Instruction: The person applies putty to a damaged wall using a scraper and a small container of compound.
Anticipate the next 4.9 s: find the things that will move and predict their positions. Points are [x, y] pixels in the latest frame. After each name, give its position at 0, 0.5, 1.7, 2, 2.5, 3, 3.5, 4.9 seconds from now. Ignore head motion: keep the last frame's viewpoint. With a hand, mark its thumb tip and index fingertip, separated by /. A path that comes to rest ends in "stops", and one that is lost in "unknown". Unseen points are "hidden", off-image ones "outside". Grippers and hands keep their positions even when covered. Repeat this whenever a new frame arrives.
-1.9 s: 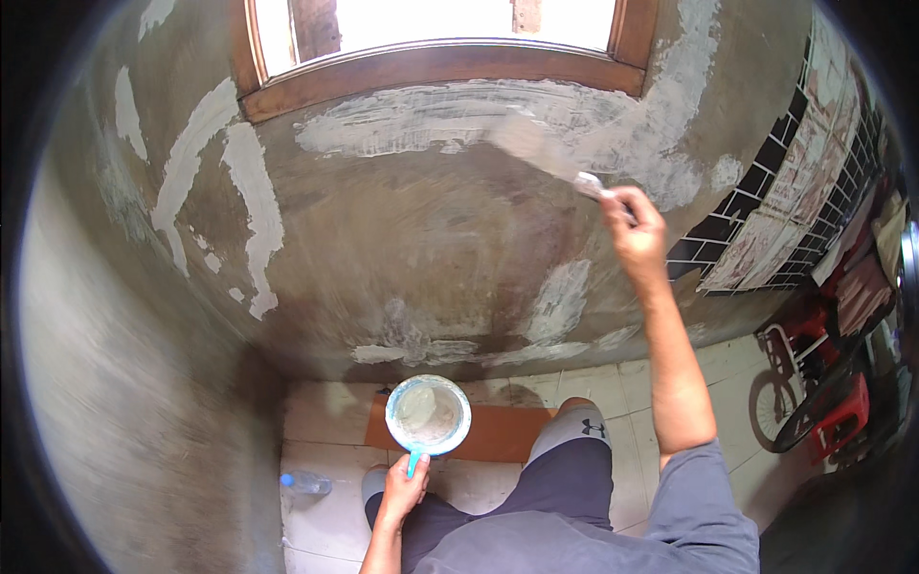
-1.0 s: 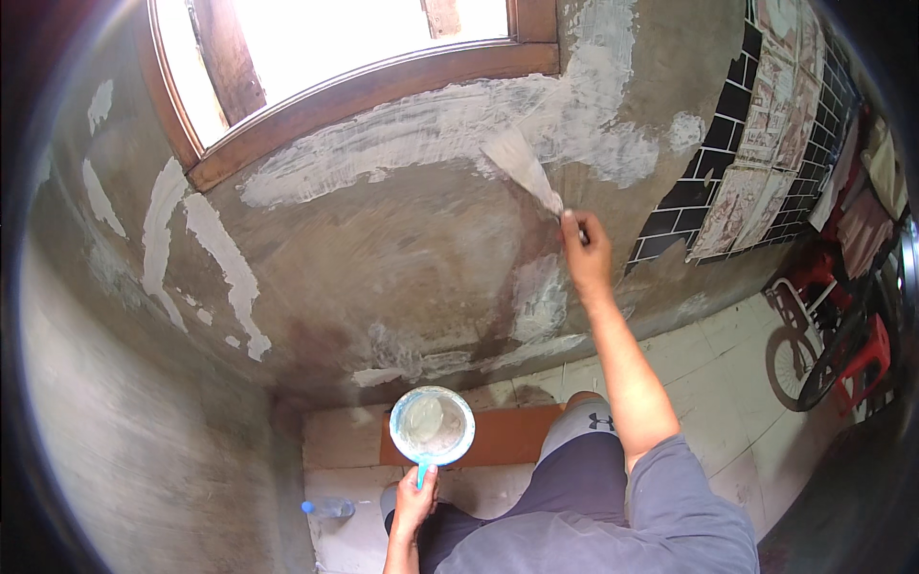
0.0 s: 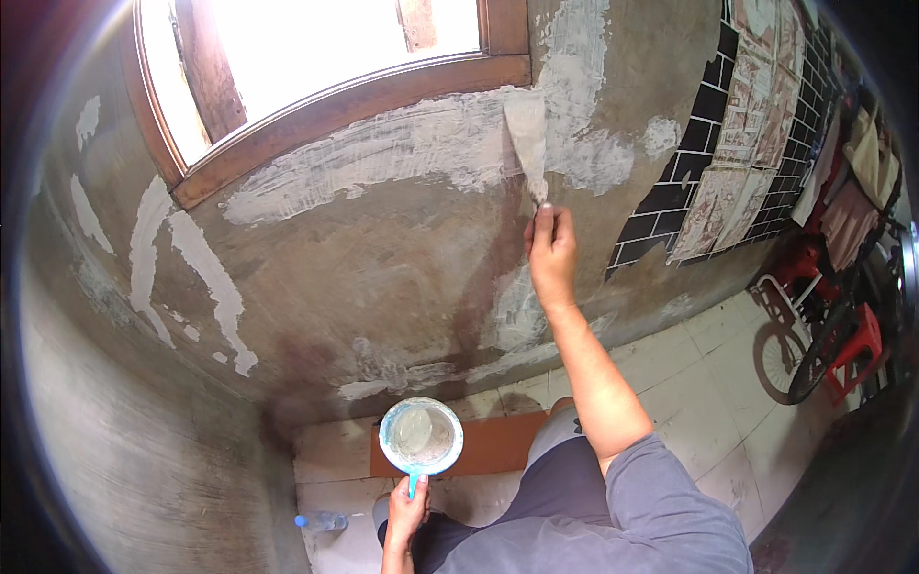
metal putty scraper with dark handle: [533, 165] [533, 197] [498, 265] [492, 242] [446, 220] [485, 246] [493, 260] [421, 449]
right hand: [543, 213]/[535, 228] [534, 244]/[525, 258] [504, 289]/[504, 300] [500, 279]/[500, 279] [486, 267]/[465, 238] [506, 287]/[496, 261] [519, 300]/[504, 275] [450, 467]/[445, 462]

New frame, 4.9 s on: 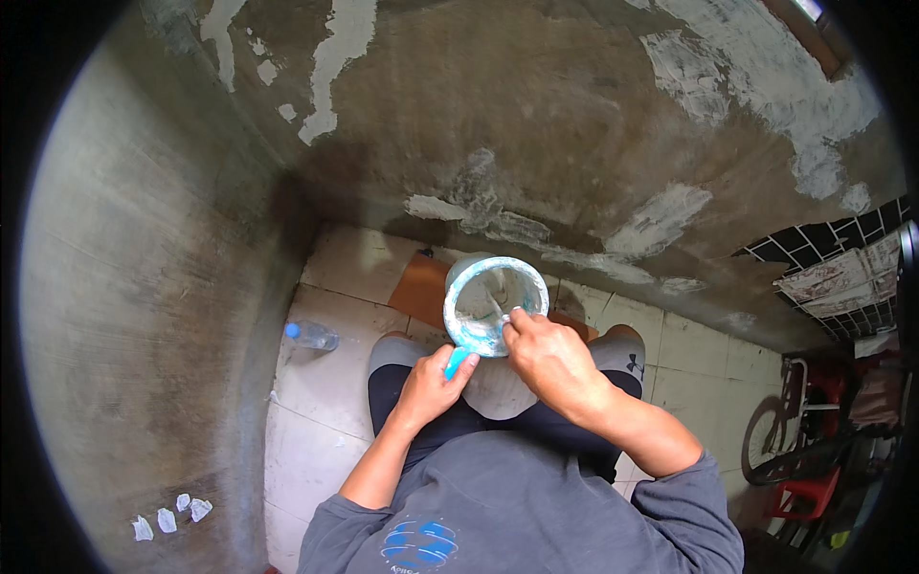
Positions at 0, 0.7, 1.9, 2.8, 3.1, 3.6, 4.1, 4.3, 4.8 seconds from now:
metal putty scraper with dark handle: [500, 311] [504, 307] [631, 72] [672, 104] [646, 62] [660, 69] [625, 65] [666, 90] [622, 52]
blue plastic dipper of putty: [494, 306] [484, 304] [422, 309] stops
left hand: [476, 359]/[454, 367] [469, 355]/[451, 366] [423, 347]/[429, 361] stops
right hand: [521, 348]/[520, 339] [535, 331]/[533, 308] [680, 116]/[667, 116] [714, 145]/[702, 144] [693, 101]/[682, 103] [709, 113]/[696, 113] [684, 107]/[668, 109] [709, 124]/[695, 127] [676, 96]/[665, 100]

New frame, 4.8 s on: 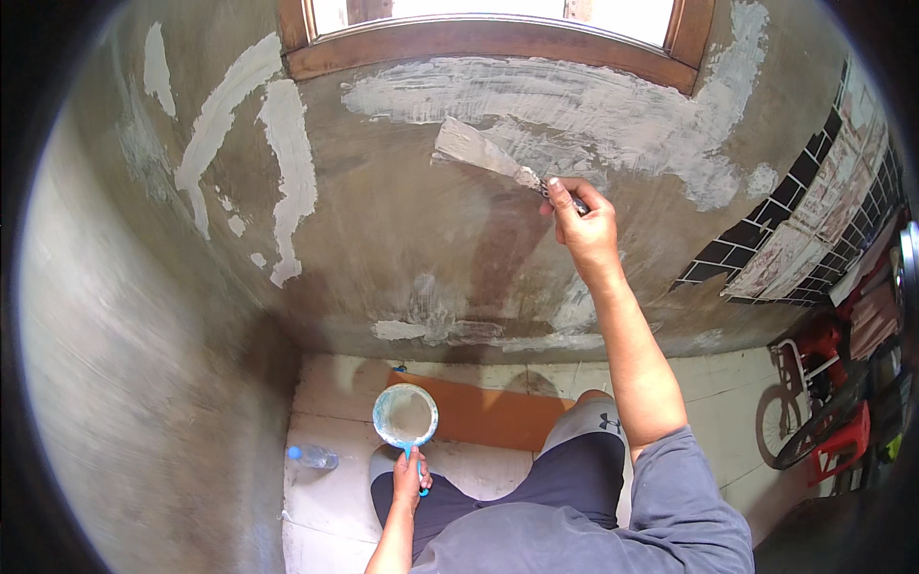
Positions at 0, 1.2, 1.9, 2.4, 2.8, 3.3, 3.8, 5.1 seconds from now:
metal putty scraper with dark handle: [507, 166] [546, 212] [512, 175] [572, 204] [614, 223] [520, 189] [559, 216] [457, 152]
right hand: [557, 189]/[552, 193] [589, 230]/[581, 232] [560, 194]/[554, 198] [611, 229]/[604, 229] [638, 247]/[629, 248] [564, 211]/[560, 208] [598, 240]/[592, 237] [501, 175]/[515, 168]

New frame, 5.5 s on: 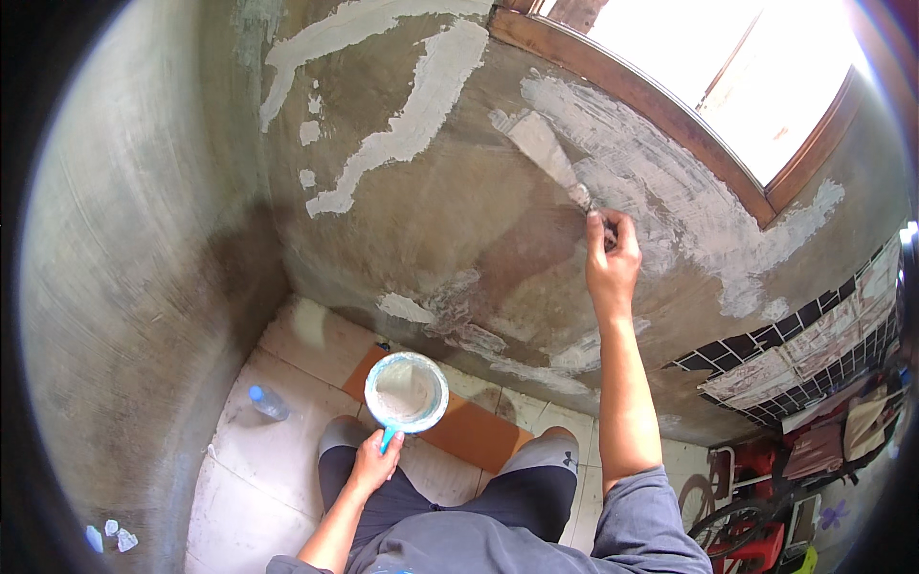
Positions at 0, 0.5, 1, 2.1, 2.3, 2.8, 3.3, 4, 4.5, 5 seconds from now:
metal putty scraper with dark handle: [563, 175] [462, 392] [428, 399] [428, 405] [421, 411] [440, 404] [473, 374] [564, 186] [559, 184] [591, 207]
blue plastic dipper of putty: [406, 393] [407, 381] [429, 400] [421, 397] [421, 399] [418, 392] [379, 381] [353, 387] stops
left hand: [400, 433]/[395, 450] [397, 431]/[385, 447] [415, 445]/[400, 451] [408, 443]/[388, 451] [407, 445]/[392, 450] [408, 438]/[389, 448] [378, 421]/[375, 437] [357, 422]/[362, 436] [359, 421]/[363, 436] unknown
right hand: [596, 221]/[602, 222] [498, 407]/[505, 398] [432, 407]/[443, 406] [443, 415]/[454, 418] [432, 423]/[444, 425] [466, 414]/[464, 413] [513, 402]/[499, 395] [593, 220]/[582, 227] [588, 219]/[581, 220] [616, 244]/[605, 248]

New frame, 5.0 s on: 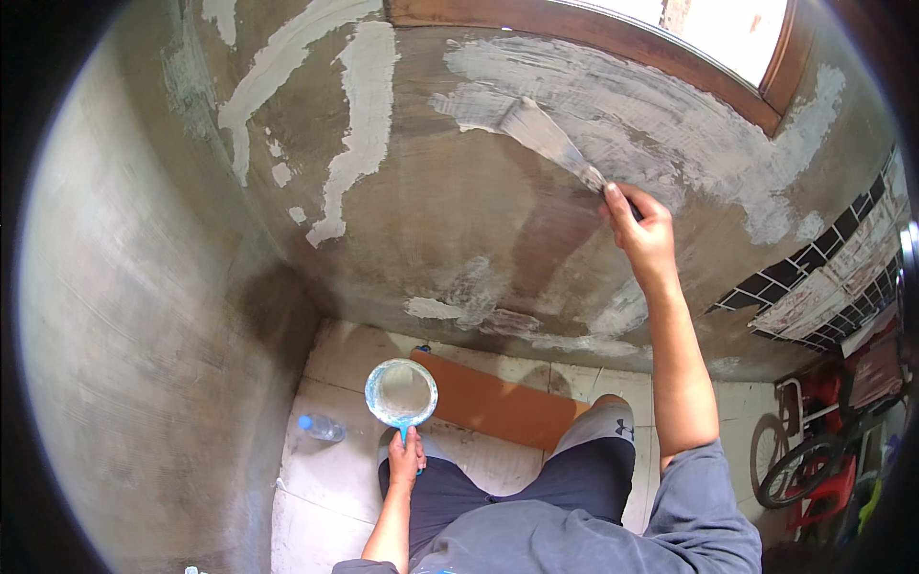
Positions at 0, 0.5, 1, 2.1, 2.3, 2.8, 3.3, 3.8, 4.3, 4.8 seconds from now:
metal putty scraper with dark handle: [573, 159] [585, 168] [610, 181] [618, 196] [608, 186] [653, 207] [676, 219] [660, 215] [600, 196] [644, 237]
right hand: [610, 192]/[603, 199] [618, 217]/[618, 185] [629, 221]/[624, 192] [643, 240]/[635, 210] [641, 234]/[635, 207] [668, 253]/[668, 226] [684, 265]/[688, 240] [675, 263]/[678, 234] [629, 254]/[626, 221] [655, 279]/[660, 256]

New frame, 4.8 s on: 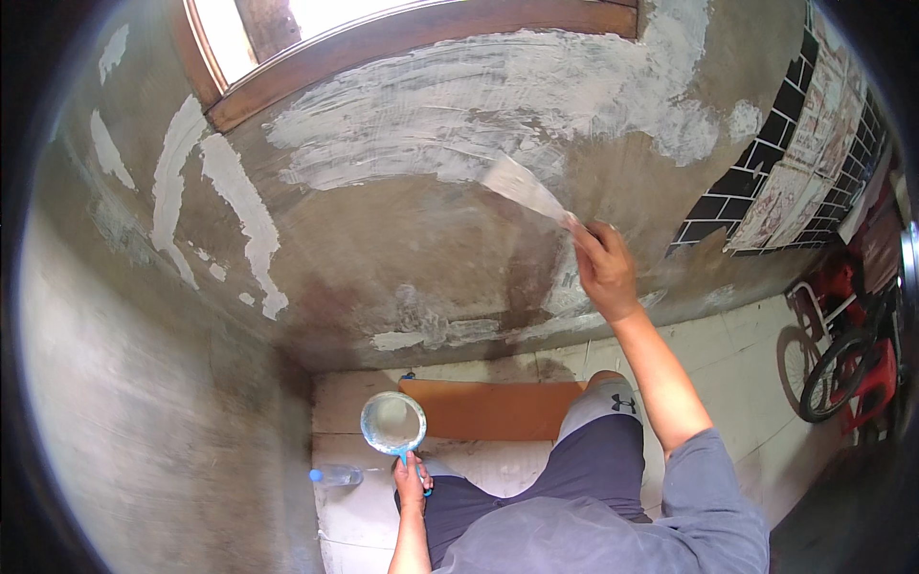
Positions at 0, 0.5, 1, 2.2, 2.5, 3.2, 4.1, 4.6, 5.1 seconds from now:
metal putty scraper with dark handle: [549, 207] [576, 206] [596, 196] [320, 139] [366, 153] [327, 141] [453, 134] [461, 119] [384, 144]
right hand: [580, 245]/[571, 221] [600, 245]/[592, 221] [612, 231]/[603, 205] [391, 170]/[349, 144] [426, 184]/[381, 159] [407, 175]/[354, 145] [515, 176]/[475, 142] [528, 170]/[496, 133] [457, 185]/[413, 155]

